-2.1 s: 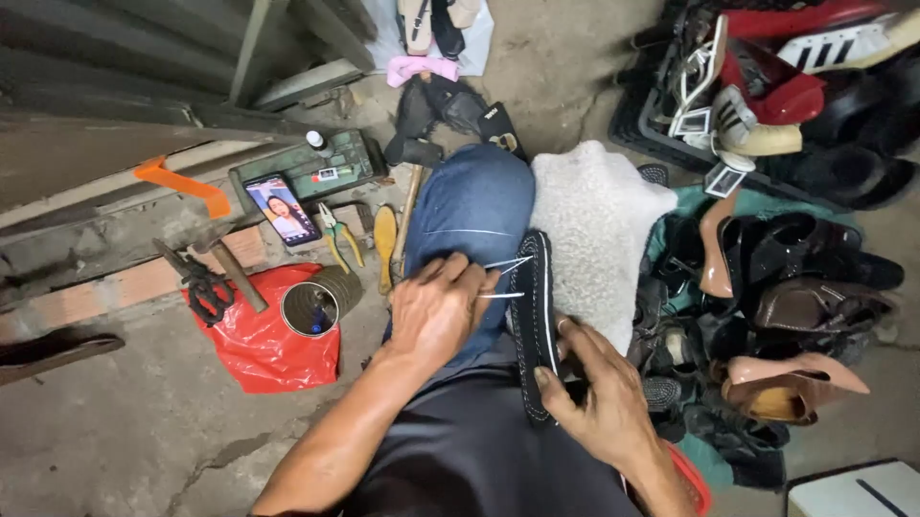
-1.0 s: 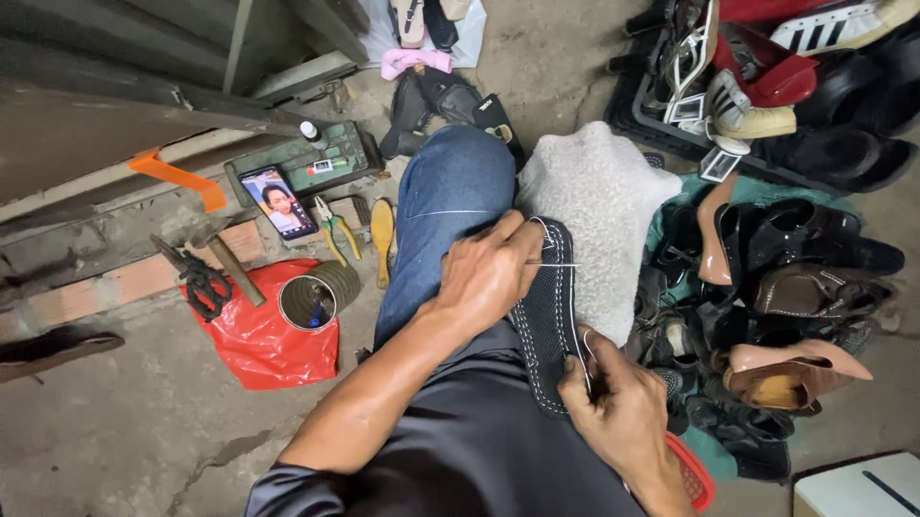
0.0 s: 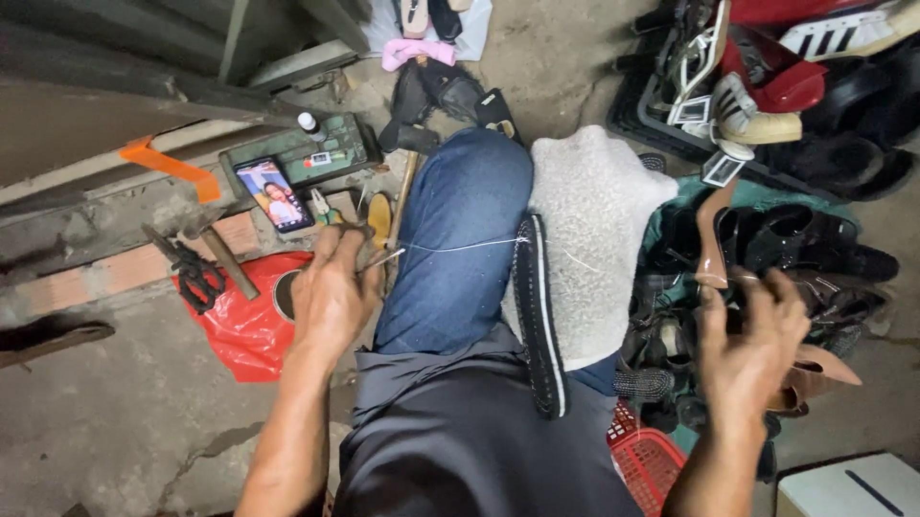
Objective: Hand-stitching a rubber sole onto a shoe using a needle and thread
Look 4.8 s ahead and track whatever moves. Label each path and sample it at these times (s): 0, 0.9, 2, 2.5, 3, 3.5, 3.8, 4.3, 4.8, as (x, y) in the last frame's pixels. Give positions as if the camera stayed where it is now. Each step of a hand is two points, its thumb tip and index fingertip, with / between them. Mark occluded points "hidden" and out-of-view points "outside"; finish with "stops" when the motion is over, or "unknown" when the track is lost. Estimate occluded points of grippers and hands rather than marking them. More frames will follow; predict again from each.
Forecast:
black stitched rubber sole: (539, 316) (543, 315) (642, 291) (664, 278) (661, 277) (660, 280) (656, 290) (617, 317) (545, 327)
wooden-handled stitching awl: (368, 264) (512, 291) (541, 299) (524, 236) (578, 242) (582, 240) (579, 238) (561, 240) (538, 239)
white thread: (467, 246) (543, 239) (471, 233) (471, 233) (471, 233) (471, 233) (471, 233) (524, 253) (568, 269)
left hand: (372, 271)/(362, 239) (512, 277)/(534, 254) (550, 275)/(564, 250) (509, 266)/(530, 234) (545, 271)/(574, 257) (547, 265)/(577, 253) (537, 263)/(579, 248) (528, 249)/(579, 240) (508, 256)/(540, 232)
right hand: (710, 295)/(736, 274) (661, 282)/(641, 305) (608, 311)/(602, 289) (656, 274)/(645, 292) (651, 279)/(643, 291) (646, 281)/(637, 293) (626, 295)/(628, 305) (579, 295)/(601, 260) (555, 348)/(578, 284)

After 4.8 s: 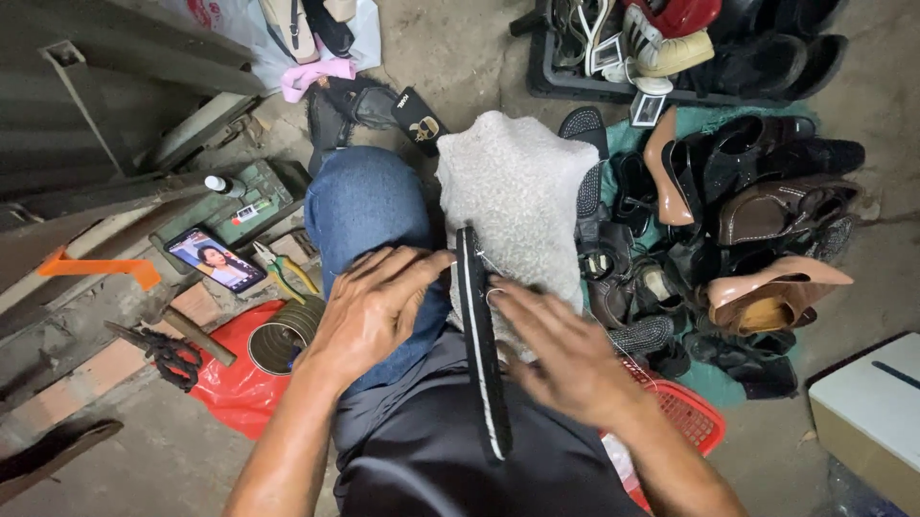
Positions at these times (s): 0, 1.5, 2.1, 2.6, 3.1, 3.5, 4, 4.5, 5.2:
black stitched rubber sole: (483, 342) (465, 328) (472, 327) (466, 324) (474, 324) (479, 324) (483, 323) (474, 321) (489, 323)
wooden-handled stitching awl: (448, 260) (426, 271) (366, 309) (410, 299) (421, 310) (444, 287) (443, 298) (271, 318) (458, 306)
white thread: (490, 280) (442, 292) (393, 289) (391, 275) (389, 288) (399, 269) (381, 281) (328, 290) (399, 275)
left hand: (425, 284)/(447, 254) (436, 281)/(422, 278) (391, 307)/(359, 313) (415, 301)/(401, 260) (422, 301)/(413, 318) (424, 279)/(424, 250) (447, 303)/(445, 293) (272, 333)/(267, 319) (441, 299)/(454, 268)
right hand: (504, 357)/(501, 293) (479, 291)/(457, 261) (504, 341)/(493, 323) (481, 337)/(482, 268) (471, 331)/(481, 275) (475, 326)/(481, 275) (483, 321)/(487, 277) (522, 285)/(525, 292) (593, 279)/(596, 301)

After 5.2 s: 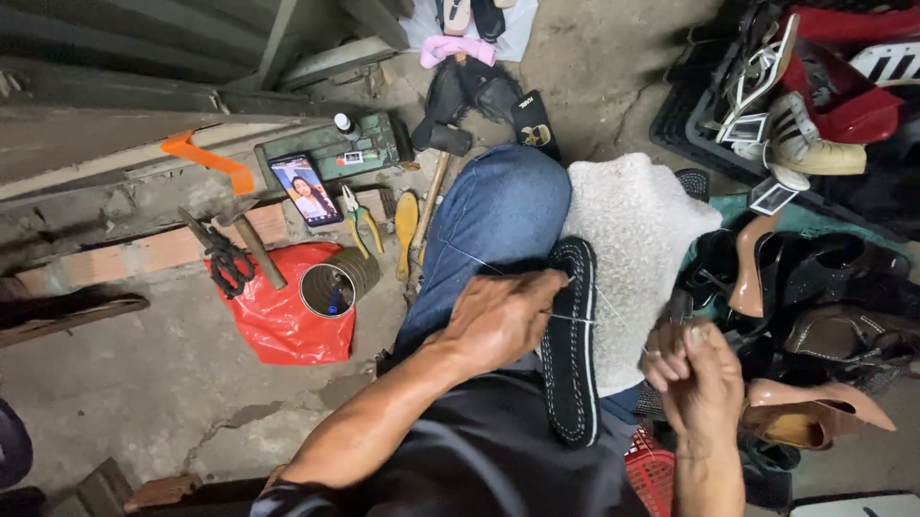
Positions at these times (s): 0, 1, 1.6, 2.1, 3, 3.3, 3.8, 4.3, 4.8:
black stitched rubber sole: (571, 342) (683, 322) (673, 322) (677, 325) (654, 353) (636, 352) (557, 361) (551, 343) (549, 339)
wooden-handled stitching awl: (552, 316) (563, 268) (598, 289) (599, 286) (588, 282) (577, 281) (542, 286) (537, 278) (535, 276)
white thread: (575, 280) (609, 285) (609, 285) (609, 285) (609, 285) (609, 285) (609, 285) (583, 327) (591, 306)
left hand: (536, 304)/(562, 279) (541, 292)/(561, 265) (560, 312)/(587, 300) (555, 308)/(595, 295) (547, 286)/(596, 285) (557, 292)/(595, 269) (534, 298)/(544, 285) (534, 278)/(532, 286) (530, 277)/(534, 282)
right hand: (692, 335)/(687, 357) (674, 345)/(694, 330) (670, 341)/(676, 332) (675, 339)/(669, 347) (617, 352)/(640, 324) (607, 364)/(644, 320) (677, 332)/(687, 339) (591, 355)/(585, 349) (575, 305)/(572, 281)

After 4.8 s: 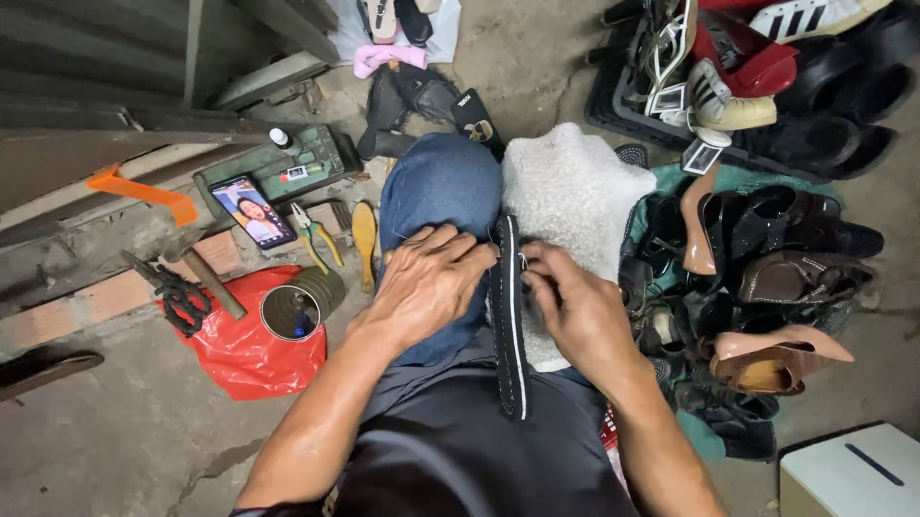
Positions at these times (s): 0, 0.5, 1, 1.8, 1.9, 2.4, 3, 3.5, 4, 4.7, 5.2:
black stitched rubber sole: (510, 316) (513, 318) (510, 313) (547, 291) (545, 291) (556, 281) (552, 278) (520, 283) (520, 283) (520, 283) (529, 279)
wooden-handled stitching awl: (489, 256) (437, 264) (423, 266) (490, 274) (487, 270) (486, 254) (480, 259) (342, 253) (477, 246) (489, 262) (491, 261)
white thread: (523, 261) (478, 244) (474, 237) (500, 239) (503, 237) (499, 226) (509, 221) (495, 223) (494, 222) (527, 241) (428, 223)
left hand: (483, 257)/(489, 262) (485, 279)/(433, 270) (444, 269)/(417, 274) (512, 278)/(502, 278) (498, 264)/(485, 273) (477, 241)/(472, 237) (491, 264)/(490, 261) (349, 266)/(343, 261) (476, 239)/(483, 228) (478, 252)/(484, 238) (495, 259)/(495, 240)
right hand: (531, 279)/(525, 256) (542, 284)/(516, 251) (548, 331)/(528, 313) (558, 349)/(572, 302) (558, 347)/(572, 301) (592, 338)/(597, 291) (582, 328)/(595, 280) (777, 261)/(794, 241) (531, 241)/(529, 238) (515, 395)/(555, 260) (532, 372)/(574, 349)

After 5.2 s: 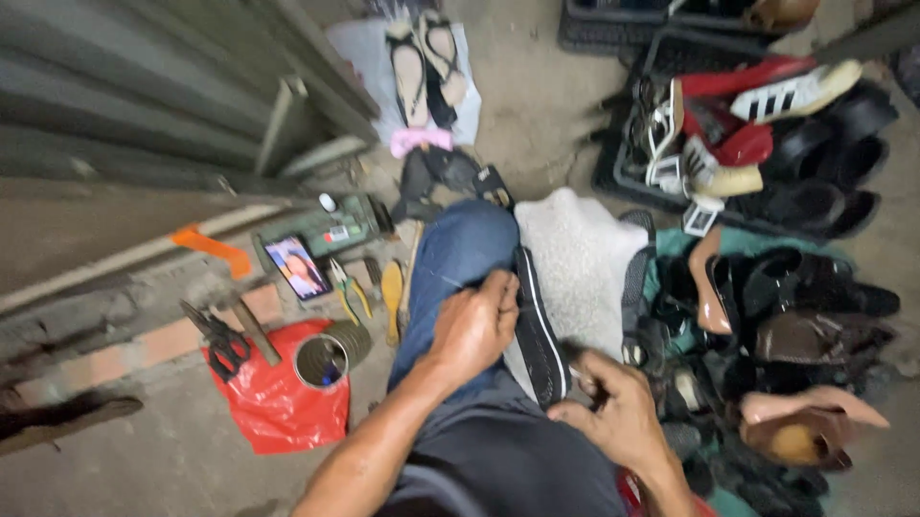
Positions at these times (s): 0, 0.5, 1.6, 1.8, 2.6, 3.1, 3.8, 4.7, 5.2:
black stitched rubber sole: (538, 327) (519, 307) (610, 304) (623, 308) (622, 320) (617, 338) (554, 357) (545, 357) (545, 360)
wooden-handled stitching awl: (503, 312) (495, 295) (533, 274) (562, 284) (559, 285) (544, 291) (495, 299) (499, 303) (497, 308)
white thread: (448, 279) (442, 268) (472, 266) (472, 266) (472, 266) (472, 266) (472, 266) (571, 305) (567, 322)
left hand: (507, 310)/(507, 293) (498, 295)/(499, 276) (512, 312)/(527, 281) (532, 317)/(557, 290) (535, 311)/(566, 292) (535, 307)/(569, 279) (524, 313)/(522, 310) (526, 318)/(522, 314) (532, 320)/(520, 319)
right hand: (543, 412)/(582, 392) (519, 380)/(564, 389) (623, 325)/(612, 336) (639, 330)/(626, 339) (621, 342)/(618, 353) (603, 370)/(610, 329) (597, 390)/(599, 377) (574, 329)/(572, 300) (577, 353)/(565, 296)

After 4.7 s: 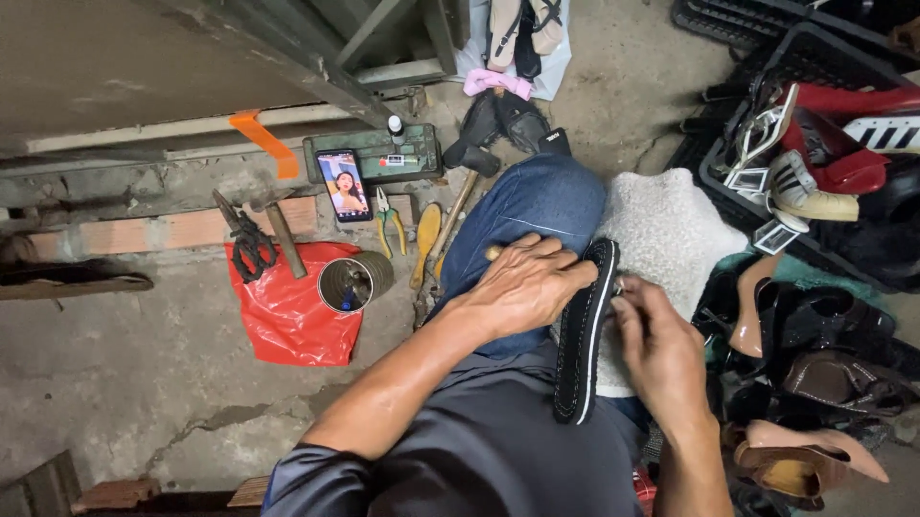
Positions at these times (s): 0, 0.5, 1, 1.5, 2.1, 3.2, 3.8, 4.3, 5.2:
black stitched rubber sole: (582, 330) (580, 334) (570, 330) (570, 330) (570, 336) (565, 326) (565, 326) (565, 326) (650, 299)
wooden-handled stitching awl: (546, 264) (542, 268) (456, 260) (521, 284) (531, 300) (492, 271) (536, 304) (529, 307) (595, 259)
white thread: (618, 284) (610, 301) (530, 272) (559, 264) (559, 288) (568, 274) (570, 269) (586, 298) (553, 233)
left hand: (572, 286)/(568, 281) (578, 290)/(564, 285) (499, 279)/(441, 268) (533, 292)/(541, 277) (542, 284)/(522, 290) (509, 279)/(526, 250) (550, 289)/(540, 302) (527, 303)/(553, 275) (564, 279)/(591, 269)
right hand: (620, 309)/(626, 279) (615, 335)/(620, 273) (610, 326)/(625, 276) (656, 370)/(662, 375) (565, 353)/(588, 316) (647, 309)/(655, 294) (679, 331)/(648, 362) (571, 426)/(578, 355) (716, 332)/(700, 299)

